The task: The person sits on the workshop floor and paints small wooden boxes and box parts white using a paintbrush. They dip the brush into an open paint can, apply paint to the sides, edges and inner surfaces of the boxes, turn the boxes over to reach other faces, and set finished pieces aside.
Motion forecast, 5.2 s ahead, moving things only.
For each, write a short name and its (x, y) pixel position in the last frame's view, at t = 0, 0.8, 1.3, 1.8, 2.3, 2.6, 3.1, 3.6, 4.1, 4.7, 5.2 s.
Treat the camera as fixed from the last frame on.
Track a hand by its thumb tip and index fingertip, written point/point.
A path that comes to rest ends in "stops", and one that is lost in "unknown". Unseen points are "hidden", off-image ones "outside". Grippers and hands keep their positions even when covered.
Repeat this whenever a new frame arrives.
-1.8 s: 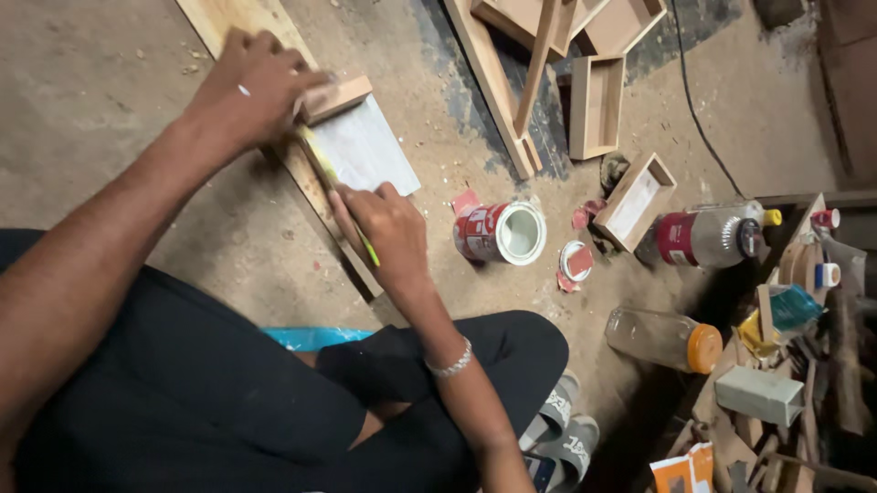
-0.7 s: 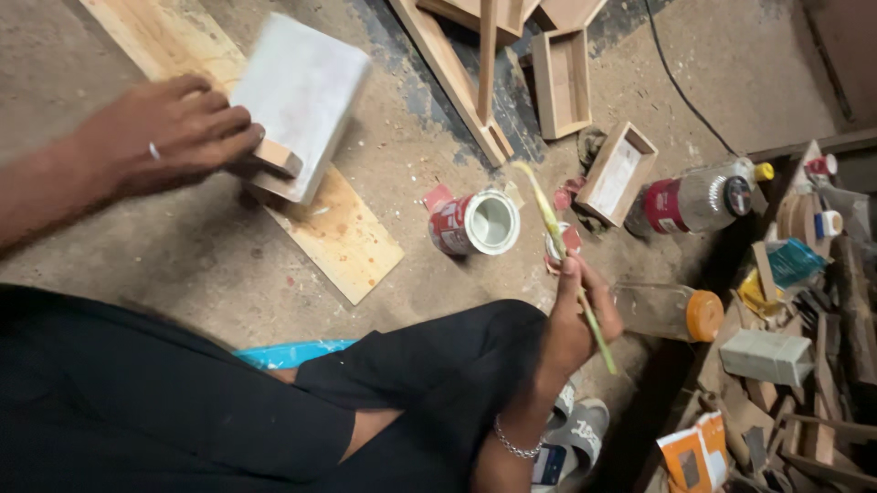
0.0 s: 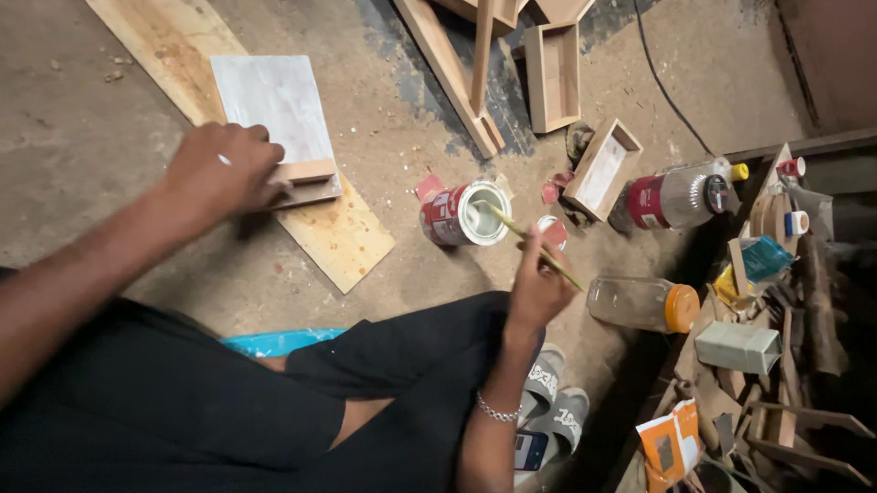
white-painted wooden box piece with attached block: (278, 123) (317, 134) (294, 123) (291, 124) (306, 124) (302, 122) (298, 122) (306, 119) (313, 115) (321, 120) (313, 117)
yellow-green paintbrush: (532, 244) (442, 269) (342, 278) (303, 274) (310, 252) (299, 258) (305, 256) (325, 260) (353, 247) (383, 236) (361, 247)
left hand: (284, 186)/(270, 168) (303, 175)/(287, 167) (252, 130)/(237, 117) (248, 127)/(231, 112) (287, 150)/(280, 135) (285, 146)/(281, 133) (273, 145)/(269, 133) (291, 151)/(287, 141) (314, 168)/(312, 157) (305, 169)/(306, 155) (303, 167)/(302, 154)
right hand: (534, 227)/(531, 230) (444, 265)/(438, 262) (337, 275)/(338, 272) (295, 276)/(300, 260) (300, 262)/(311, 250) (292, 270)/(297, 253) (301, 267)/(305, 249) (314, 260)/(318, 245) (353, 253)/(357, 246) (389, 238)/(385, 230) (366, 242)/(360, 236)

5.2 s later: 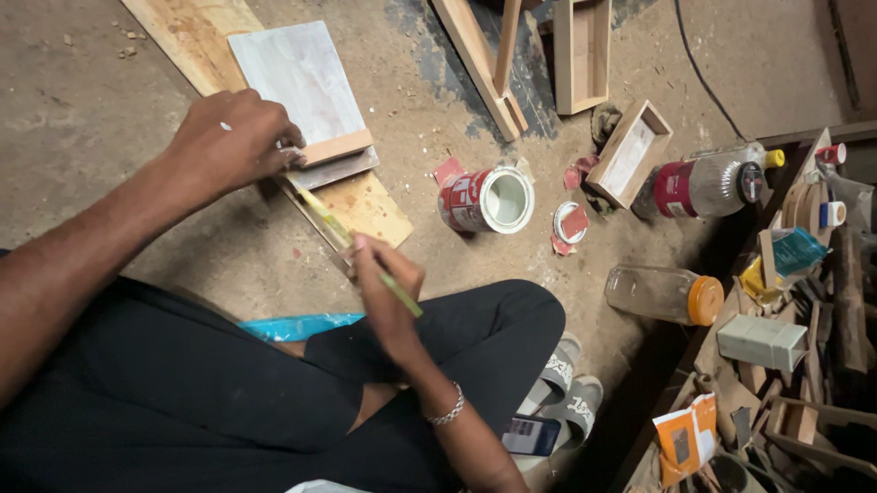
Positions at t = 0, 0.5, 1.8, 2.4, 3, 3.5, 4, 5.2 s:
yellow-green paintbrush: (358, 248) (359, 248) (348, 254) (370, 242) (362, 256) (386, 256) (407, 233) (429, 224)
right hand: (363, 243)/(357, 234) (357, 246)/(358, 237) (346, 255)/(349, 249) (366, 248)/(369, 237) (361, 258)/(363, 251) (378, 256)/(380, 249) (400, 240)/(402, 226) (419, 226)/(419, 215)

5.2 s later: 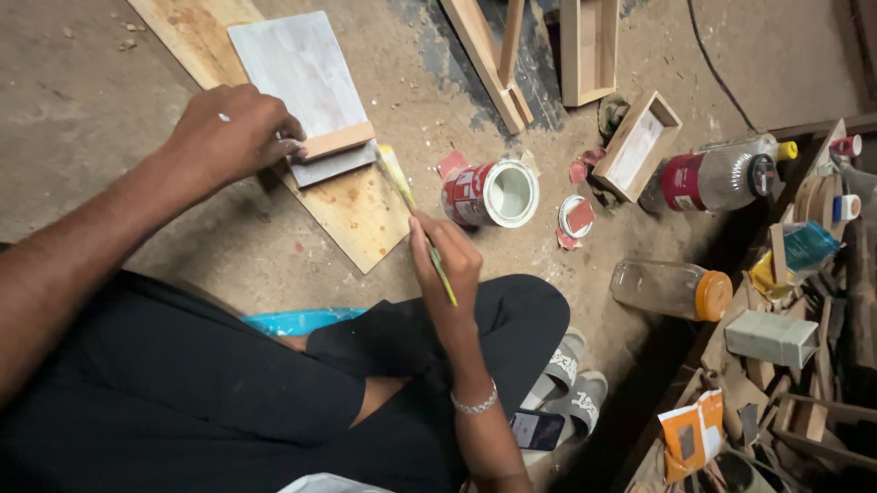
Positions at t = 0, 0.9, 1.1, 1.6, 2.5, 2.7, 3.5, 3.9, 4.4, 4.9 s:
yellow-green paintbrush: (421, 226) (360, 242) (412, 216) (375, 242) (416, 226) (418, 221) (415, 209) (415, 218) (366, 242) (352, 246)
right hand: (411, 227)/(411, 216) (364, 242)/(358, 233) (413, 215)/(411, 206) (380, 238)/(374, 229) (411, 225)/(411, 215) (413, 226)/(414, 216) (412, 212)/(414, 202) (418, 213)/(414, 203) (369, 245)/(366, 232) (351, 250)/(351, 238)

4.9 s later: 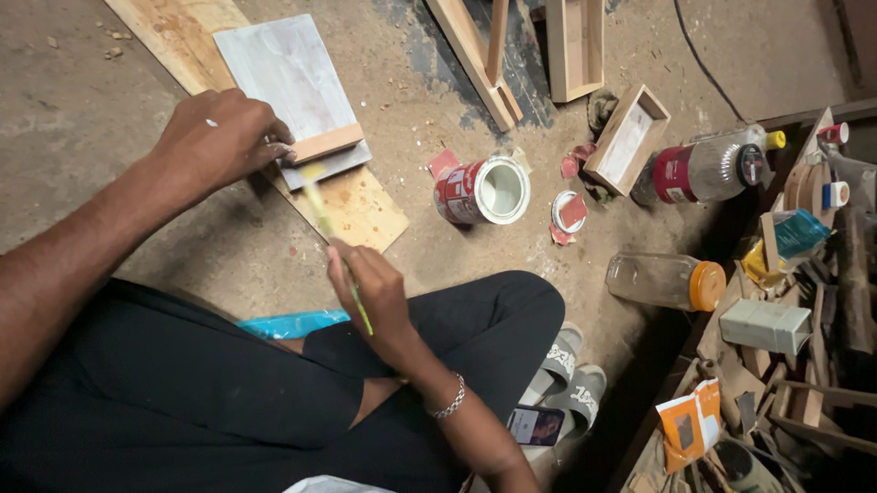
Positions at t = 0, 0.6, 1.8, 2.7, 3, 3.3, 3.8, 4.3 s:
white-painted wooden box piece with attached block: (292, 97) (294, 98) (348, 97) (248, 36) (253, 70) (256, 101) (257, 122) (256, 125)
yellow-green paintbrush: (338, 251) (366, 239) (595, 238) (579, 227) (567, 220) (568, 223) (566, 224) (552, 219)
left hand: (279, 150)/(283, 137) (281, 152)/(283, 141) (293, 139)/(312, 119) (294, 133)/(259, 96) (323, 159)/(280, 127) (342, 182)/(299, 158) (341, 192)/(304, 180) (355, 240)/(312, 221)
right hand: (338, 255)/(338, 242) (360, 244)/(360, 230) (602, 226)/(592, 229) (579, 218)/(567, 224) (569, 213)/(569, 212) (569, 215)/(569, 212) (569, 215)/(564, 216) (552, 209)/(554, 205)

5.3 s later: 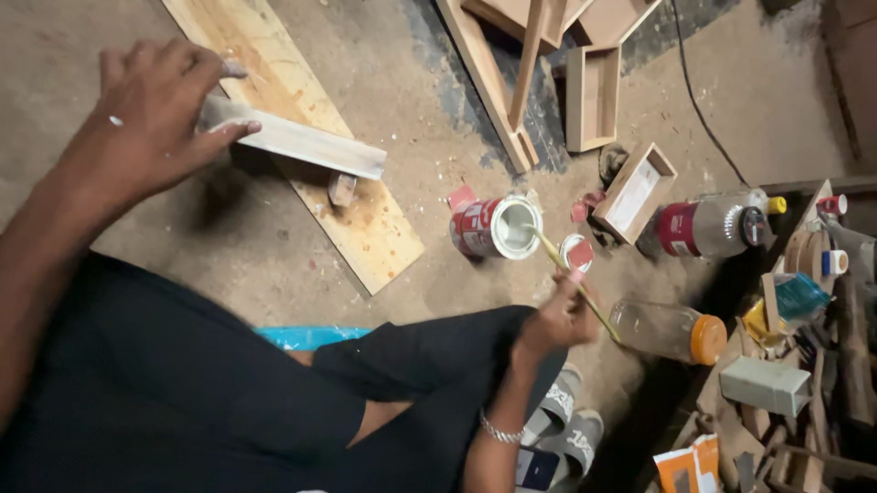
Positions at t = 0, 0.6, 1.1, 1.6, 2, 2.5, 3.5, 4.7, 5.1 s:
white-painted wooden box piece with attached block: (297, 145) (289, 146) (284, 150) (294, 152) (298, 154) (300, 154) (298, 153) (294, 146) (379, 131)
yellow-green paintbrush: (573, 279) (393, 300) (357, 303) (361, 289) (363, 293) (362, 310) (380, 307) (467, 296) (487, 292)
left hand: (243, 131)/(229, 69) (233, 137)/(206, 79) (227, 147)/(208, 92) (239, 150)/(221, 96) (248, 161)/(232, 106) (249, 164)/(233, 110) (297, 200)/(319, 140) (352, 214)/(397, 151) (364, 195)/(327, 59)
right hand: (569, 267)/(560, 268) (385, 296)/(391, 290) (351, 299)/(350, 286) (357, 300)/(353, 279) (358, 300)/(358, 281) (356, 316)/(354, 294) (377, 309)/(375, 294) (461, 290)/(464, 280) (480, 287)/(485, 275)

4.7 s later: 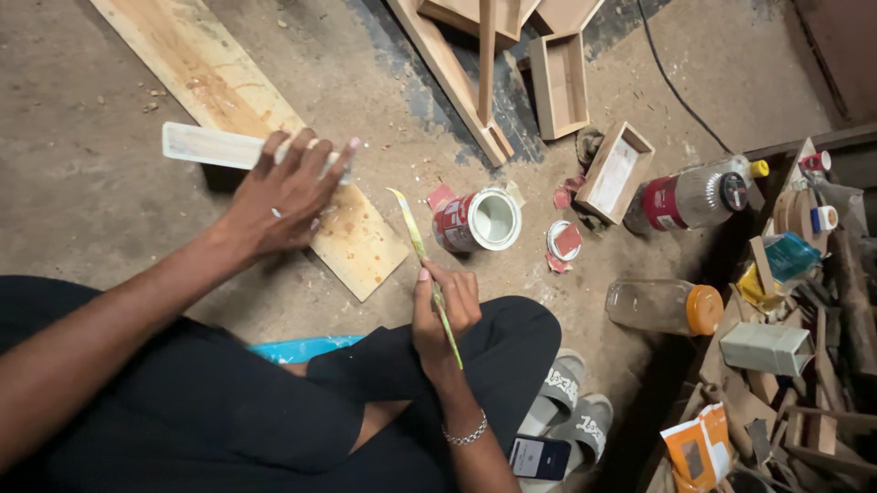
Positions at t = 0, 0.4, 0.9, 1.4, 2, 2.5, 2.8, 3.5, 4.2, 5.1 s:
white-painted wooden box piece with attached block: (251, 152) (328, 126) (319, 132) (316, 133) (331, 142) (327, 142) (319, 139) (317, 137) stops
yellow-green paintbrush: (430, 277) (450, 271) (509, 290) (546, 270) (518, 247) (551, 266) (554, 271) (424, 211) (434, 242) (439, 237)
left hand: (315, 211)/(347, 144) (319, 190)/(253, 58) (308, 197)/(259, 81) (304, 197)/(259, 98) (314, 206)/(271, 109) (309, 206)/(256, 105) (302, 203)/(255, 103) (300, 203)/(249, 104) (301, 199)/(251, 101) (295, 188)/(257, 99)
right hand: (425, 271)/(425, 261) (443, 267)/(446, 254) (507, 273)/(511, 263) (545, 260)/(545, 256) (507, 236)/(511, 233) (549, 256)/(545, 253) (558, 265)/(551, 256) (442, 213)/(432, 199) (437, 246)/(431, 228) (441, 239)/(432, 225)

